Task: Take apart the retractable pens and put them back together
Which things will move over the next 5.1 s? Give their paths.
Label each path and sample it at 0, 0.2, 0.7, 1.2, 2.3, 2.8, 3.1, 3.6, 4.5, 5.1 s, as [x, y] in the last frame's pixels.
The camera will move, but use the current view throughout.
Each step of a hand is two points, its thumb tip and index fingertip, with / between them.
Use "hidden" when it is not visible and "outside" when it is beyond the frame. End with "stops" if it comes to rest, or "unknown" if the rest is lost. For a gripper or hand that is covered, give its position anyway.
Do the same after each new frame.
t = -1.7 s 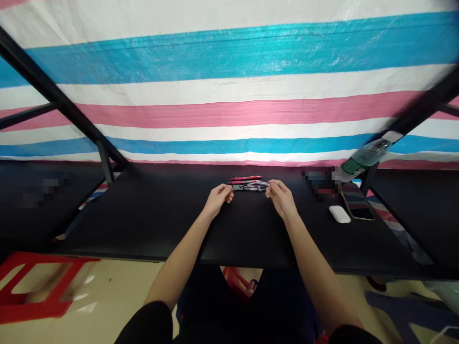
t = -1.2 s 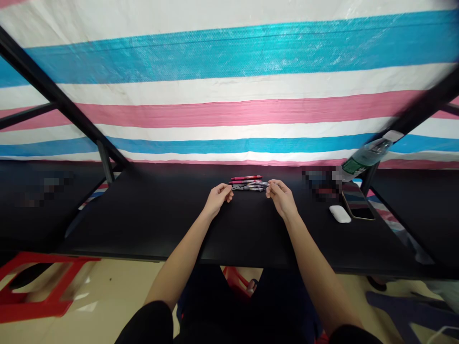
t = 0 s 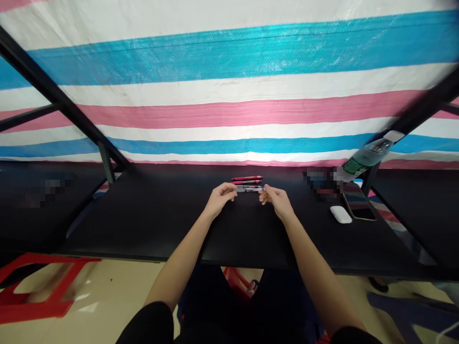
gray retractable pen: [251, 189] [250, 188] [250, 188] [250, 189] [251, 190] [252, 191] [253, 191] [273, 191] [272, 192] [253, 198]
left hand: [237, 192]/[236, 189] [235, 186]/[236, 192] [236, 186]/[236, 193] [237, 188]/[237, 195] [239, 190]/[238, 197] [240, 194]/[240, 198] [243, 197]/[240, 198] [239, 196]/[240, 195] [235, 194]/[237, 195] [249, 206]/[250, 205]
right hand: [265, 185]/[261, 194] [265, 185]/[262, 193] [265, 185]/[262, 192] [264, 186]/[260, 190] [264, 186]/[260, 190] [264, 185]/[261, 194] [263, 186]/[257, 188] [300, 176]/[293, 188] [293, 178]/[294, 197] [267, 185]/[268, 200]

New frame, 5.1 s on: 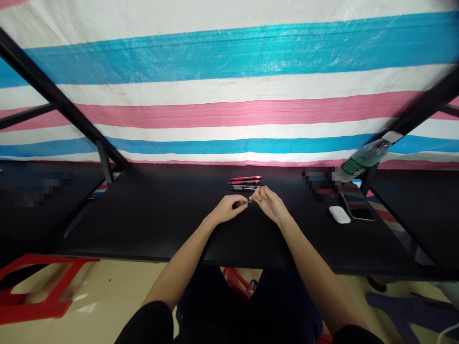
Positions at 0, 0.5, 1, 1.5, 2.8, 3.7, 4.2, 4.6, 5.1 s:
gray retractable pen: [252, 198] [250, 207] stops
left hand: [248, 206]/[250, 205] [244, 210]/[244, 209] [244, 210]/[246, 209] [231, 192]/[233, 192] [230, 195]/[233, 194] unknown
right hand: [266, 185]/[267, 200] [268, 183]/[266, 193] [265, 191]/[264, 191] [266, 193]/[264, 191] [262, 190]/[261, 189] [260, 189]/[258, 189] [261, 189]/[258, 188] stops

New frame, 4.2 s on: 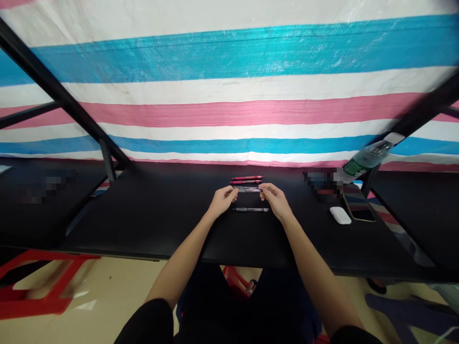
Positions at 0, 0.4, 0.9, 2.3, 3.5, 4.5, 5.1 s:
gray retractable pen: [249, 190] [249, 189] [252, 188] [271, 187] [268, 189] [265, 185] [270, 185]
thin black ink refill: hidden hidden hidden [247, 189] [247, 195] [251, 198] [251, 198]
left hand: [238, 190]/[236, 197] [238, 190]/[238, 196] [241, 196]/[239, 195] [234, 187]/[233, 188] [232, 186]/[231, 188] [230, 186]/[226, 188] [231, 187]/[229, 183]
right hand: [262, 188]/[259, 187] [263, 190]/[261, 185] [267, 184]/[260, 184] [271, 184]/[272, 186] [267, 187]/[267, 189] [269, 185]/[267, 185] [271, 185]/[269, 182]

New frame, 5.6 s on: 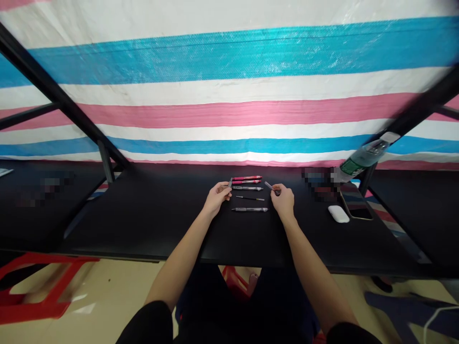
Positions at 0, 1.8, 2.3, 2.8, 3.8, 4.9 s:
thin black ink refill: [250, 198] [250, 198] [250, 198] [249, 198] [249, 184] [245, 186]

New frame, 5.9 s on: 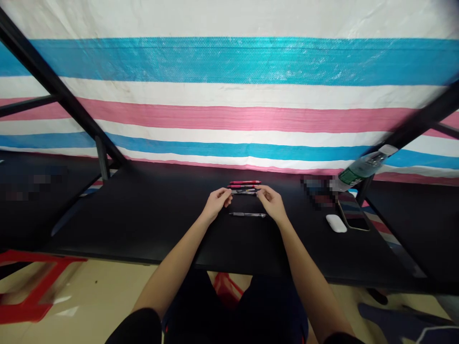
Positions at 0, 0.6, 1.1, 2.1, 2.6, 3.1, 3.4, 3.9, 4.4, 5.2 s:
gray retractable pen: hidden [272, 190] [258, 188] [248, 192] stops
left hand: [233, 189]/[232, 198] [231, 191]/[229, 189] [231, 189]/[231, 196] [232, 188]/[233, 199] [234, 191]/[235, 188] [234, 190]/[233, 198] stops
right hand: [258, 193]/[255, 189] [271, 192]/[272, 194] [264, 187]/[260, 189] [259, 189]/[255, 195] [266, 185]/[269, 202] [264, 187]/[268, 203] [266, 186]/[269, 202] [266, 187]/[269, 203] [265, 186]/[270, 202] [261, 188]/[261, 197]

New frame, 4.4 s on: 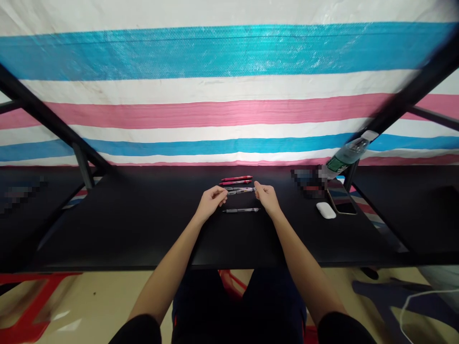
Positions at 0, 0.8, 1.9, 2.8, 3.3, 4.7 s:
gray retractable pen: [241, 191] [239, 189] [273, 187] [257, 191] [244, 197] [242, 207]
left hand: [228, 192]/[227, 195] [224, 186]/[226, 197] [229, 198]/[233, 198] [228, 198]/[233, 199] [239, 205]/[240, 199] [232, 200]/[234, 203]
right hand: [255, 181]/[262, 197] [251, 184]/[252, 192] [302, 175]/[288, 191] [277, 175]/[277, 193] [258, 180]/[258, 198] [339, 209]/[348, 201]

